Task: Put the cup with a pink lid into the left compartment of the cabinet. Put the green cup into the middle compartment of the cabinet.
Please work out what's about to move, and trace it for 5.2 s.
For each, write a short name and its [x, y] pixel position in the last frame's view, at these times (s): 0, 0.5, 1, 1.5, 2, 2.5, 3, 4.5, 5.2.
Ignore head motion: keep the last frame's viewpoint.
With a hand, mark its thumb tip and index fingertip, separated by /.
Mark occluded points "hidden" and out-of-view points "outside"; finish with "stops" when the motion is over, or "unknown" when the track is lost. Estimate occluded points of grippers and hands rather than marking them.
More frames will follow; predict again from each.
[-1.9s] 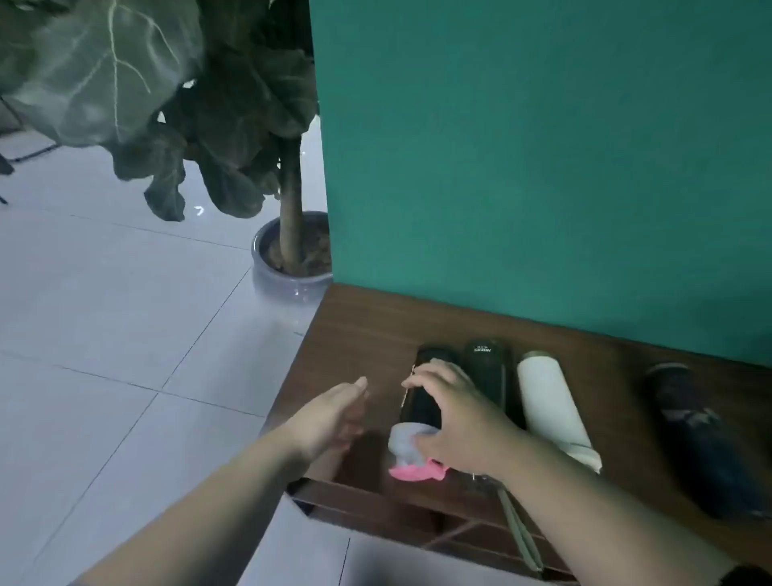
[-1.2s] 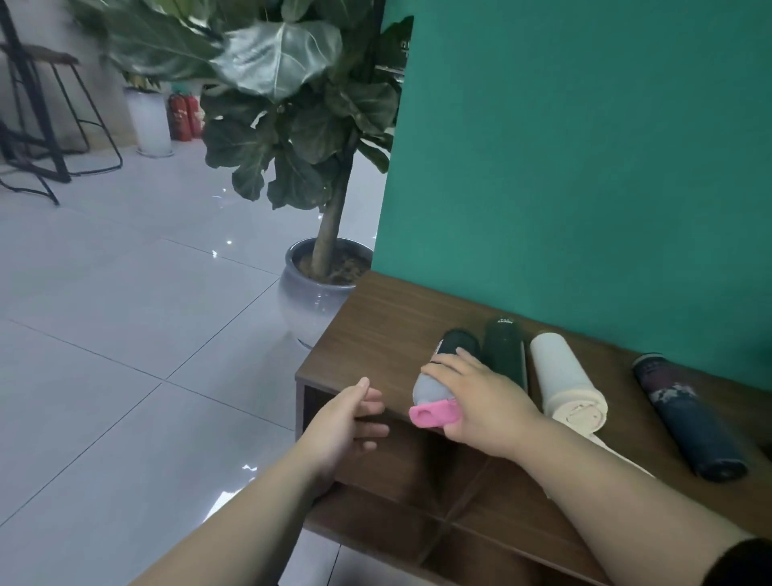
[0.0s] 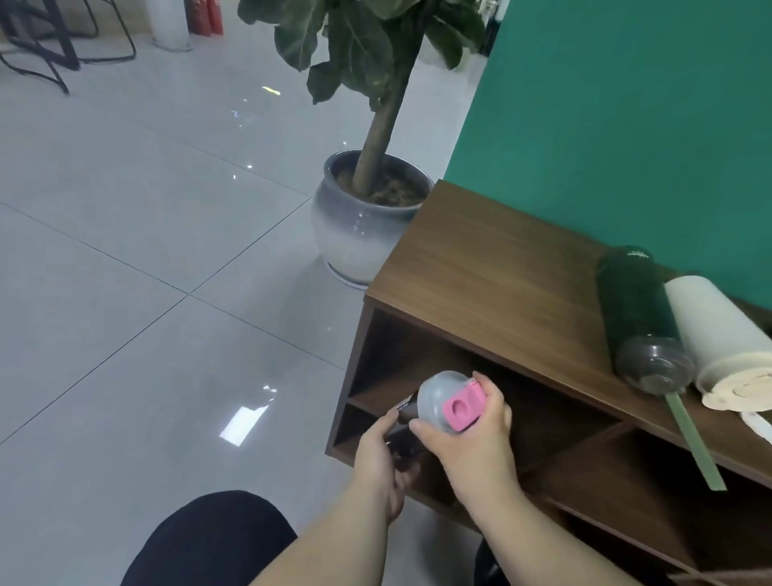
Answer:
dark shaker cup with gray and pink lid: [432, 413] [395, 366] [393, 363] [397, 370] stops
translucent green bottle with strap: [639, 321] [639, 321] [639, 321] [639, 321] [630, 303] [579, 371] [504, 464] [489, 411] [489, 408]
left hand: [405, 414]/[418, 420] [351, 385]/[386, 389] [350, 375]/[373, 389] [395, 399]/[410, 420] [463, 424]/[496, 456] [433, 409]/[466, 415] [465, 430]/[491, 450] [442, 392]/[476, 415] [446, 392]/[482, 413]
right hand: [407, 426]/[471, 370] [379, 383]/[417, 336] [383, 384]/[410, 343] [505, 459]/[506, 407] [611, 356]/[675, 319] [657, 453]/[738, 380] [521, 553]/[568, 447] [471, 406]/[504, 398] [469, 405]/[504, 398]

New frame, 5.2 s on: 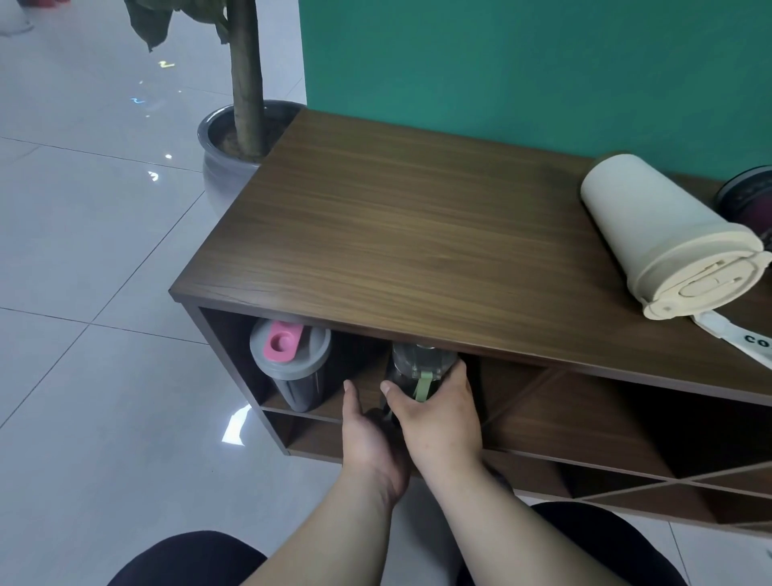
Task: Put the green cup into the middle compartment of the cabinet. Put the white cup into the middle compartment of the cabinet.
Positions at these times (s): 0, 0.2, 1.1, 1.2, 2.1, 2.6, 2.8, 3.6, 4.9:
white coffee cup with strap: [667, 236] [667, 236] [667, 236] [667, 236] [681, 232] outside [703, 498] [572, 414] [566, 410]
left hand: [360, 374]/[415, 382] [360, 373]/[415, 384] [370, 392]/[421, 421] [388, 404]/[429, 419] [511, 412]/[553, 448] [588, 430]/[654, 463] [617, 448]/[622, 467] [514, 410]/[557, 433] [546, 418]/[568, 445]
right hand: [383, 386]/[429, 362] [386, 383]/[430, 363] [450, 453]/[474, 383] [486, 454]/[487, 404] [667, 273]/outside outside outside [567, 424]/[617, 387] [688, 458]/[695, 409]

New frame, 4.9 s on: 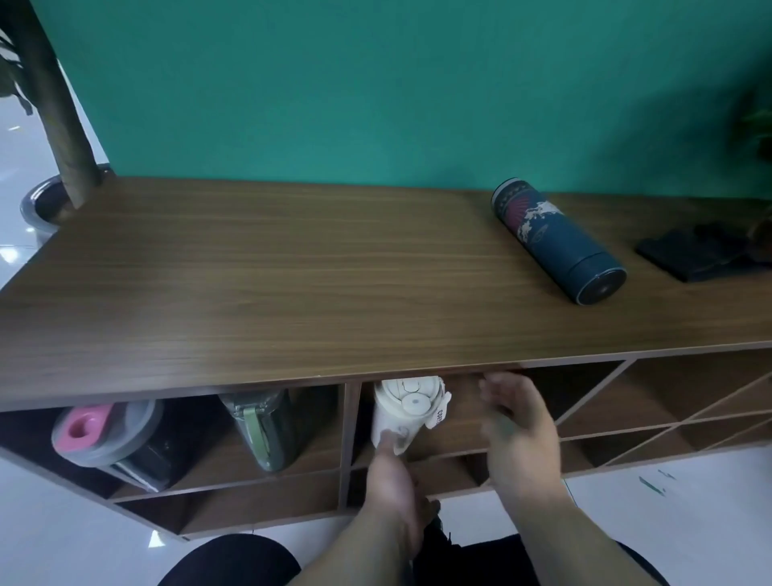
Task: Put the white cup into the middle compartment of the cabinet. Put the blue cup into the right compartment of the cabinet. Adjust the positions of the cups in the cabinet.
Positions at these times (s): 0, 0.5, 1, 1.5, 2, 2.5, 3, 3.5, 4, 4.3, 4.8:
blue patterned thermos: [557, 240] [555, 237] [682, 355] [507, 454] [498, 414] [500, 409] stops
left hand: [393, 424]/[424, 441] [439, 431]/[474, 449] [466, 432]/[503, 457] [485, 434]/[514, 451] [472, 412]/[492, 426] [461, 403]/[479, 429] [475, 403]/[478, 426] [481, 394]/[479, 385] [483, 405]/[507, 402] [480, 401]/[488, 398] [390, 446]/[406, 455]
right hand: [485, 427]/[479, 385] [548, 271]/[615, 245] outside [492, 486]/[521, 434] [492, 430]/[506, 392] [502, 417]/[514, 384] [500, 412]/[514, 385] [501, 423]/[518, 385] [500, 414]/[512, 387] [497, 428]/[530, 403] [450, 422]/[449, 400]

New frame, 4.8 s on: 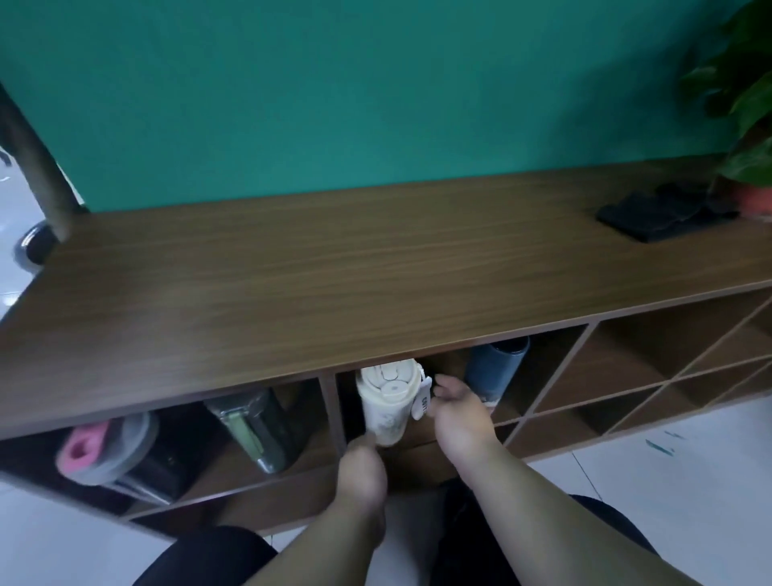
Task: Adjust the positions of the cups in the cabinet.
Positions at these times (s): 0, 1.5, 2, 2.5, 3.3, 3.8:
dark shaker cup with gray and pink lid: [130, 458] [130, 458] [130, 458] [130, 458] [130, 458] [148, 452]
translucent green bottle with strap: [257, 429] [257, 429] [257, 429] [252, 432] [242, 425] [242, 425]
left hand: [378, 435]/[396, 442] [365, 423]/[378, 428] [170, 446]/[190, 429] [193, 427]/[218, 406] [54, 497]/[119, 471] [28, 490]/[66, 453]
right hand: [431, 405]/[431, 384] [415, 441]/[417, 438] [272, 452]/[290, 391] [262, 455]/[243, 416] [170, 521]/[178, 451] [113, 504]/[135, 415]

